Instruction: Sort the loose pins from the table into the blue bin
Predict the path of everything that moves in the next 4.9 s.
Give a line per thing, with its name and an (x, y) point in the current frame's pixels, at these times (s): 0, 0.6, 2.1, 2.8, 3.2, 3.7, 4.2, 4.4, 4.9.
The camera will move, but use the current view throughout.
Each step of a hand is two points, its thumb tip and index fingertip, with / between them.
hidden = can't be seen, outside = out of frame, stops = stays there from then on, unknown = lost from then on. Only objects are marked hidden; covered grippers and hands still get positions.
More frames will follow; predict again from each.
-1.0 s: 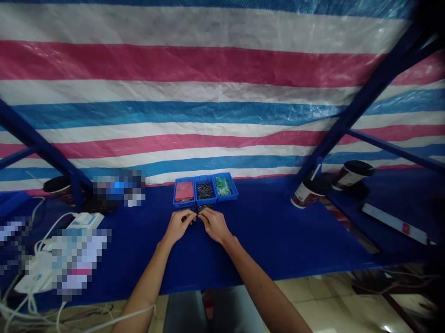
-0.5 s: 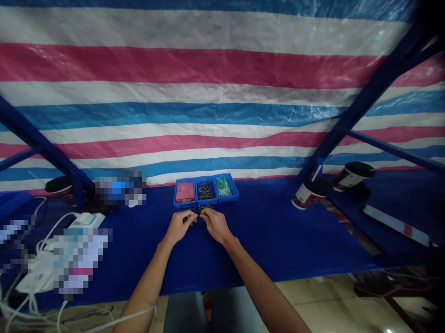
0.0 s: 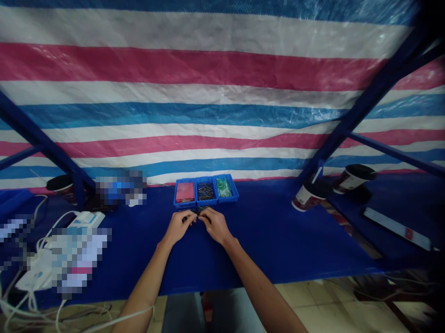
small bunch of black pins: (186, 219) (186, 220) (186, 221) (186, 219) (183, 218) (184, 218) (178, 214) (180, 214) (182, 216)
left hand: (196, 214)/(196, 221) (196, 215)/(197, 221) (197, 216)/(197, 223) (200, 222)/(197, 220) (195, 214)/(197, 216) (195, 212)/(197, 217) (187, 207)/(189, 212) (189, 208)/(191, 213) (191, 209)/(194, 215)
right hand: (201, 216)/(200, 218) (203, 213)/(206, 222) (203, 215)/(200, 219) (202, 215)/(200, 218) (207, 210)/(205, 213) (208, 190)/(207, 186) (203, 213)/(201, 214) stops

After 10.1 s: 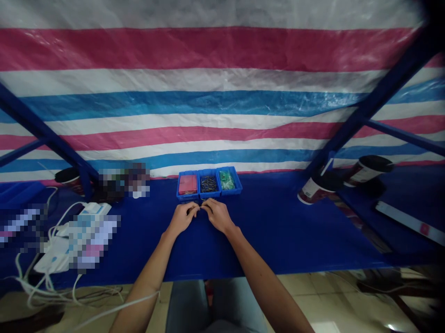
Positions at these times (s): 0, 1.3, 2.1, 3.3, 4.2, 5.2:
left hand: (198, 208)/(199, 213) (199, 208)/(200, 212) (200, 209)/(201, 213) (198, 209)/(199, 213) (198, 208)/(199, 213) (210, 217)/(218, 205)
right hand: (203, 207)/(201, 208) (202, 208)/(202, 211) (203, 208)/(199, 209) (203, 207)/(200, 209) (204, 206)/(201, 209) (201, 216)/(198, 208)

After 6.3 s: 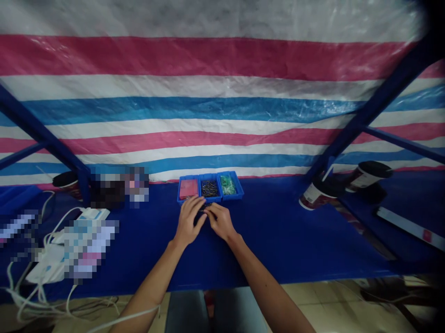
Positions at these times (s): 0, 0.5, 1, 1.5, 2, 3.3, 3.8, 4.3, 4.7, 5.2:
left hand: (204, 215)/(206, 200) (201, 213)/(203, 214) (200, 213)/(203, 215) (200, 212)/(201, 216) (200, 212)/(201, 216) (200, 213)/(202, 210) (202, 214)/(203, 212) (200, 213)/(201, 214) (196, 208)/(196, 209) (197, 210)/(197, 212)

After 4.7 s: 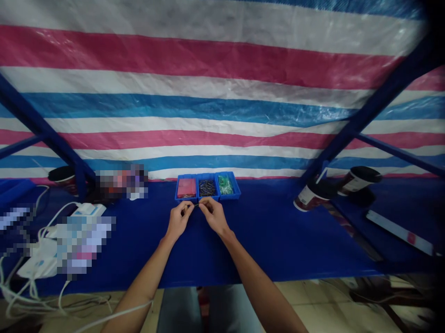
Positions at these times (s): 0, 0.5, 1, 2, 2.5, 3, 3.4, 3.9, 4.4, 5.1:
left hand: (193, 206)/(194, 207) (195, 208)/(195, 210) (198, 211)/(197, 211) (198, 212)/(199, 210) (197, 211)/(198, 212) stops
right hand: (201, 204)/(201, 204) (201, 211)/(198, 212) (200, 210)/(199, 214) (202, 208)/(201, 208) (202, 210)/(197, 210) (203, 210)/(199, 212) (202, 209)/(200, 213) (202, 210)/(199, 211) (202, 211)/(198, 209) (202, 210)/(201, 214)

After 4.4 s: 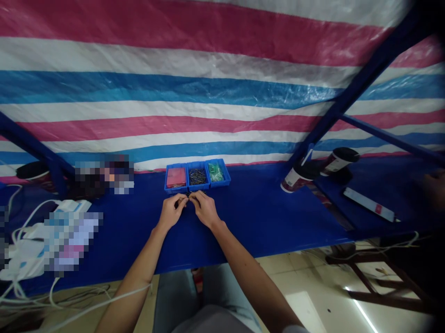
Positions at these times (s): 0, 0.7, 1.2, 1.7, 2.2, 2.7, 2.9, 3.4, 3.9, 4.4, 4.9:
right hand: (192, 198)/(188, 197) (192, 197)/(192, 201) (192, 198)/(189, 197) (192, 197)/(190, 198) (192, 197)/(191, 200) (193, 197)/(190, 198) (193, 196)/(191, 198) (195, 193)/(196, 204) (192, 198)/(190, 198) (195, 194)/(194, 202) (193, 197)/(190, 199)

